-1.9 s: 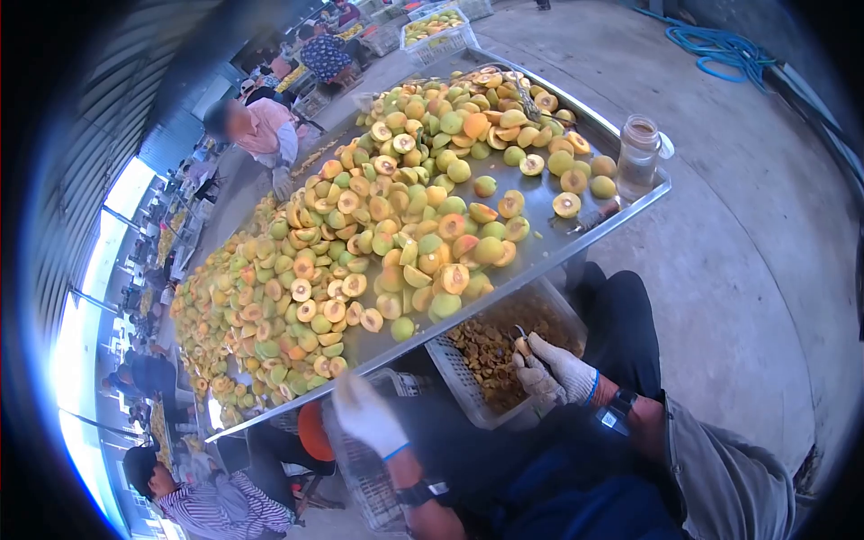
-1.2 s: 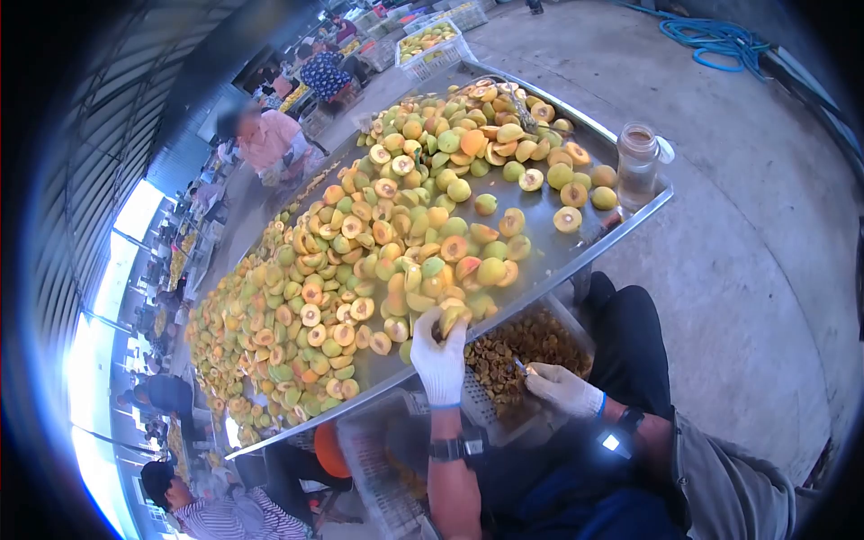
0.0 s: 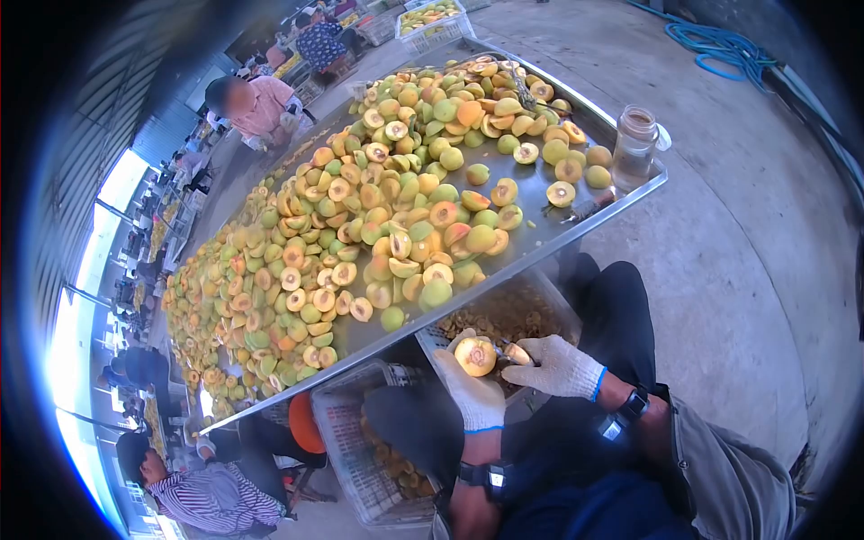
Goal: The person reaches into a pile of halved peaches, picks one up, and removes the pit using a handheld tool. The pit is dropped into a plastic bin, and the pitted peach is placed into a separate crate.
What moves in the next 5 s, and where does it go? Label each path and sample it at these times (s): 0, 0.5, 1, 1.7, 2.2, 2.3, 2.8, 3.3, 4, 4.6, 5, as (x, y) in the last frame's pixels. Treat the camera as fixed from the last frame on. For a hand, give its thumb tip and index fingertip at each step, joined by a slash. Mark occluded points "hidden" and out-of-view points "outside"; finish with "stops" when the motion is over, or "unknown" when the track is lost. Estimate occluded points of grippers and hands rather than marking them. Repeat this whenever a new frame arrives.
small metal pitting tool: (514, 354) (494, 358) (490, 365) (497, 373) (500, 372) (498, 373) (507, 373) (510, 358) (483, 362) (499, 336) (514, 319)
yellow peach half: (475, 356) (481, 356) (478, 361) (483, 363) (493, 362) (491, 362) (494, 359) (473, 358) (425, 370) (442, 382) hidden
left hand: (431, 353)/(464, 335) (450, 347)/(473, 335) (453, 346)/(472, 338) (457, 341)/(490, 348) (467, 336)/(504, 349) (466, 337)/(503, 348) (472, 336)/(502, 347) (444, 337)/(476, 345) (394, 360)/(420, 346) (437, 369)/(441, 358) (298, 389)/(290, 389)
right hand: (509, 375)/(516, 367) (491, 367)/(501, 370) (485, 375)/(495, 378) (489, 384)/(499, 391) (500, 378)/(525, 398) (498, 380)/(524, 399) (502, 385)/(514, 398) (512, 369)/(522, 361) (478, 380)/(470, 371) (492, 350)/(494, 342) (511, 336)/(517, 328)

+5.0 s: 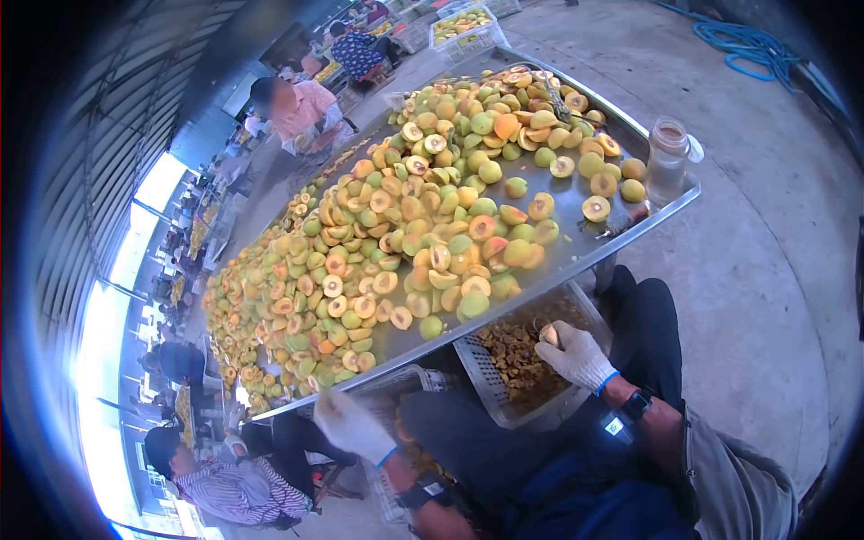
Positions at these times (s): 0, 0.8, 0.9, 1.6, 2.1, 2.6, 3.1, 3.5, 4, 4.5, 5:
small metal pitting tool: (547, 333) (536, 339) (528, 345) (516, 368) (517, 371) (520, 378) (516, 385) (521, 390) (526, 394) (537, 362) (534, 346)
yellow peach half: hidden (449, 326) (456, 340) (499, 364) (503, 364) (505, 367) (504, 369) (511, 376) (523, 379) (499, 364) hidden
left hand: (335, 391)/(328, 391) (444, 322)/(439, 309) (451, 340)/(454, 323) (467, 363)/(489, 339) (476, 347)/(494, 337) (484, 359)/(503, 343) (469, 350)/(509, 351) (475, 352)/(523, 361) (494, 345)/(537, 374) (462, 347)/(500, 342) (349, 391)/(345, 387)
right hand: (542, 350)/(549, 342) (537, 350)/(537, 341) (532, 355)/(531, 352) (519, 379)/(523, 373) (518, 380)/(520, 381) (519, 385)/(515, 403) (515, 393)/(513, 400) (520, 396)/(534, 420) (532, 394)/(549, 417) (543, 358)/(549, 387) (533, 353)/(541, 373)

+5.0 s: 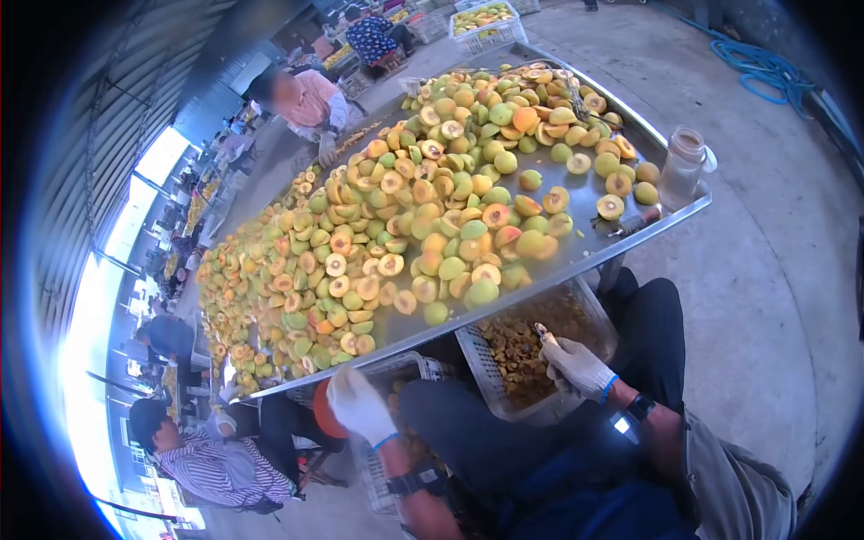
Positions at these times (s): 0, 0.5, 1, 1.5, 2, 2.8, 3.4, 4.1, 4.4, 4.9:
small metal pitting tool: (545, 336) (547, 339) (522, 354) (523, 351) (526, 350) (526, 367) (534, 375) (539, 369) (561, 338) (556, 333)
green-skinned peach half: (435, 313) (436, 310) (455, 332) (506, 340) (513, 345) (518, 355) (531, 358) (519, 354) (452, 367) hidden
left hand: (350, 373)/(345, 369) (445, 313)/(423, 314) (446, 339)/(459, 317) (486, 336)/(503, 315) (489, 338)/(505, 319) (488, 337)/(517, 335) (506, 328)/(542, 351) (484, 335)/(522, 335) (415, 355)/(445, 346) (370, 335)/(366, 336)
right hand: (545, 343)/(550, 364) (546, 345)/(550, 366) (525, 363)/(523, 371) (524, 361)/(524, 345) (526, 362)/(525, 335) (527, 379)/(531, 363) (536, 380)/(547, 402) (549, 364)/(557, 391) (563, 338)/(561, 363) (557, 334)/(554, 359)

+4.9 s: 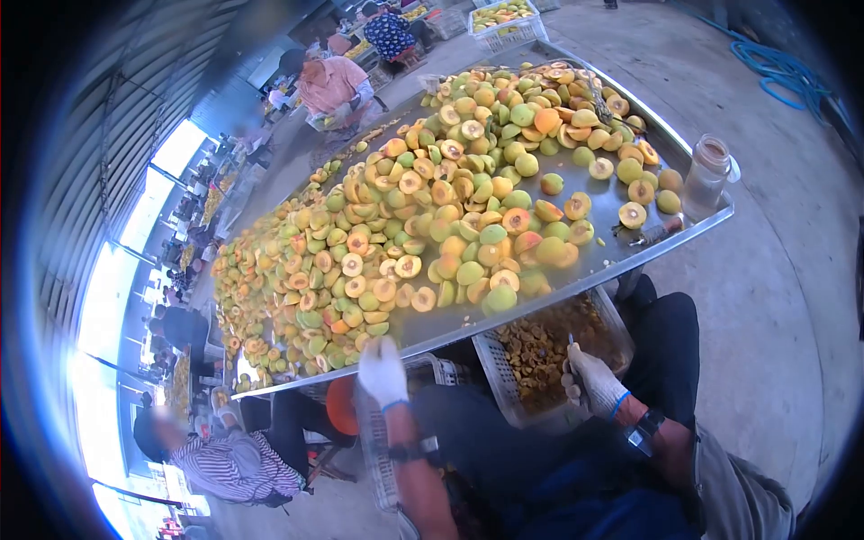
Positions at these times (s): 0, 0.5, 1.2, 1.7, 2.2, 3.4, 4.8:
small metal pitting tool: (572, 344) (565, 354) (540, 370) (556, 363) (551, 374) (555, 390) (563, 373)
yellow-orange peach half: (424, 300) (428, 302) (513, 359) (545, 360) (540, 366) (553, 383) (547, 366)
left hand: (385, 339)/(381, 339) (426, 300)/(411, 288) (482, 349)/(503, 328) (513, 352)/(538, 327) (517, 348)/(536, 340) (529, 347)/(568, 370) (518, 338)/(548, 351)
right hand: (573, 345)/(569, 370) (561, 359)/(561, 374) (540, 386)/(544, 396) (554, 380)/(562, 363) (547, 387)/(555, 377) (559, 398)/(571, 422) (560, 384)/(576, 376)

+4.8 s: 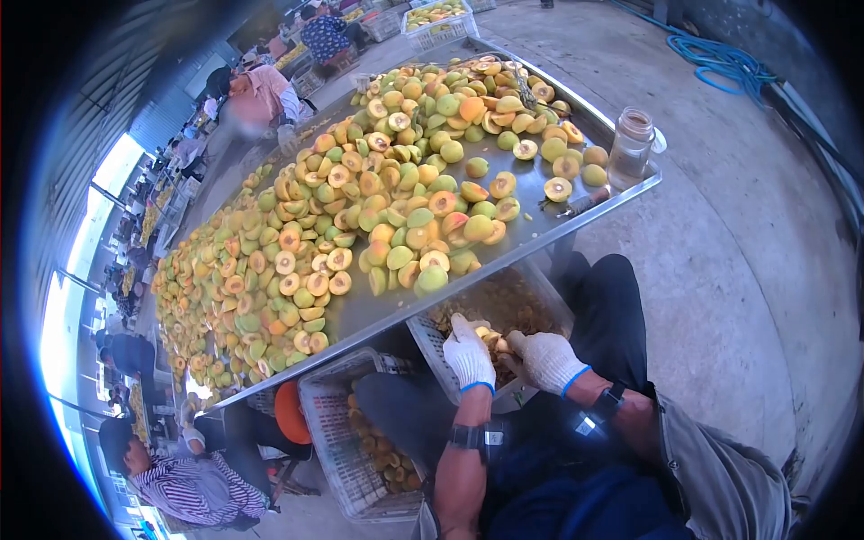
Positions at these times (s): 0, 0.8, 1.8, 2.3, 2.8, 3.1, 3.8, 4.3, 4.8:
small metal pitting tool: (504, 346) (495, 331) (476, 333) (483, 343) (510, 323) (509, 331) (502, 334) (504, 327) (496, 340)
yellow-orange peach half: (486, 337) (327, 436) hidden hidden hidden hidden hidden hidden hidden
green-skinned peach half: (432, 278) (432, 278) (432, 278) (432, 278) (432, 278) (432, 278) (437, 273) (431, 271) (458, 344)
small peach scrap: hidden hidden (463, 326) (469, 341) (467, 315) (446, 312) hidden hidden hidden
left hand: (453, 314)/(486, 326) (324, 426)/(319, 421) (337, 405)/(337, 396) (470, 342)/(466, 334) (466, 322)/(469, 316) (450, 317)/(450, 310) (449, 274)/(429, 263) (428, 263)/(427, 264) (425, 340)/(448, 317)
right hand: (503, 356)/(518, 347) (491, 338)/(506, 337) (487, 345)/(488, 334) (501, 353)/(490, 336) (517, 333)/(522, 328) (518, 341)/(520, 332) (509, 345)/(517, 342) (510, 343)/(515, 338) (504, 356)/(507, 351)

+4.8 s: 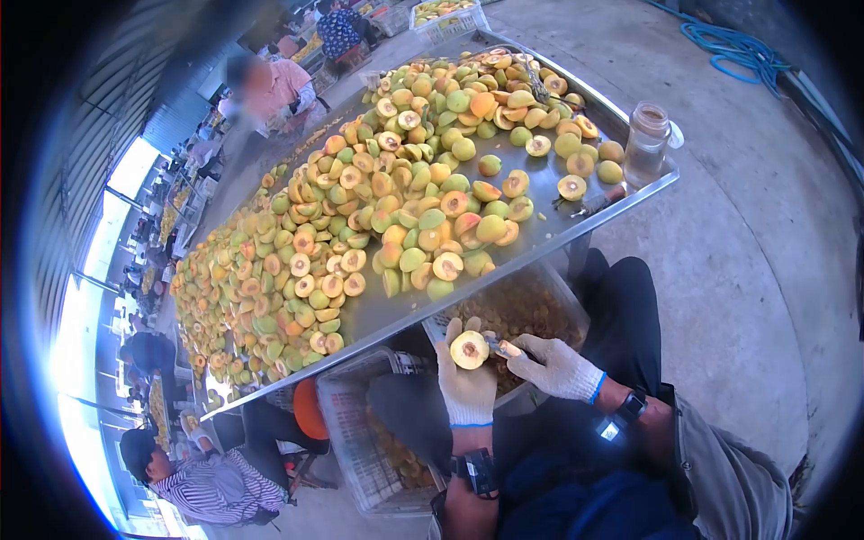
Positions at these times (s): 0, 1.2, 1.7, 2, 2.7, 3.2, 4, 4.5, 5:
small metal pitting tool: (505, 347) (487, 365) (488, 366) (485, 368) (480, 375) (485, 379) (493, 383) (491, 386) (498, 390)
green-skinned peach half: (468, 350) (474, 357) (473, 359) (470, 361) (466, 367) (469, 366) (482, 370) (482, 372) (491, 377)
left hand: (435, 346)/(458, 322) (439, 350)/(469, 338) (438, 348)/(468, 334) (431, 352)/(464, 338) (431, 354)/(465, 345) (441, 357)/(471, 349) (440, 345)/(492, 356) (441, 344)/(493, 361) (465, 347)/(502, 369)
right hand: (512, 364)/(516, 357) (492, 383)/(503, 367) (487, 382)/(497, 365) (485, 386)/(495, 365) (480, 388)/(489, 369) (483, 392)/(489, 373) (491, 393)/(498, 415) (489, 400)/(494, 414) (496, 401)/(516, 417)

